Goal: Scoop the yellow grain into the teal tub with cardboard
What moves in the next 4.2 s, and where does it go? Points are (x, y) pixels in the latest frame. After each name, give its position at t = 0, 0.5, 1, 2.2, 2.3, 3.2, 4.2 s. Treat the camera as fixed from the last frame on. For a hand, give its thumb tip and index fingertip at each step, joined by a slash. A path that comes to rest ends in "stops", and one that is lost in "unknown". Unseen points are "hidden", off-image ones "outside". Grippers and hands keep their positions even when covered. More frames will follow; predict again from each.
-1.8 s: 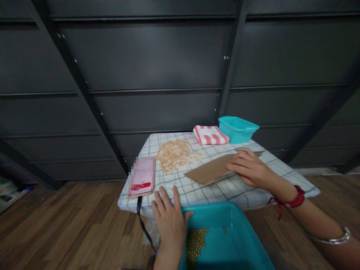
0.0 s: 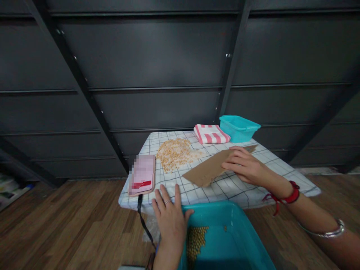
brown cardboard piece: (214, 167) (210, 175) (213, 166) (205, 165) (205, 168) (211, 164) (230, 174)
right hand: (235, 165)/(221, 170) (235, 170)/(224, 175) (235, 165)/(226, 167) (223, 161)/(212, 165) (224, 161)/(213, 166) (230, 161)/(219, 163) (252, 170)/(237, 171)

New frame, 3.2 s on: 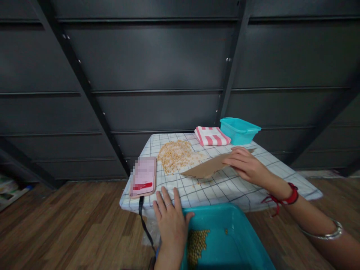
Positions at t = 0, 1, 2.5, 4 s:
brown cardboard piece: (213, 166) (231, 176) (240, 198) (216, 153)
right hand: (232, 163)/(220, 165) (253, 173)/(238, 174) (265, 191)/(255, 201) (227, 151)/(215, 147)

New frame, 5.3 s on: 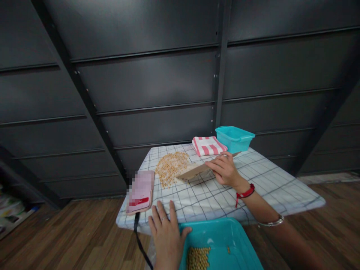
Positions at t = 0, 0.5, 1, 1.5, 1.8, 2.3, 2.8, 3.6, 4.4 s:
brown cardboard piece: (202, 169) (202, 170) (203, 170) (203, 171) (205, 174) (206, 173) (206, 173) (209, 175) (208, 178)
right hand: (214, 168)/(203, 165) (214, 168)/(204, 166) (215, 169)/(205, 166) (215, 171)/(204, 168) (217, 172)/(206, 170) (218, 173)/(206, 170) (219, 171)/(207, 170) (222, 174)/(208, 170) (222, 177)/(210, 175)

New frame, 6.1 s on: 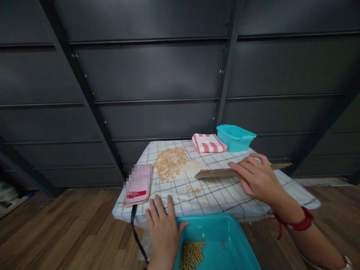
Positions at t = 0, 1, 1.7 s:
brown cardboard piece: (229, 173) (217, 176) (213, 184)
right hand: (240, 172)/(226, 167) (222, 176)/(210, 171) (226, 178)/(213, 178)

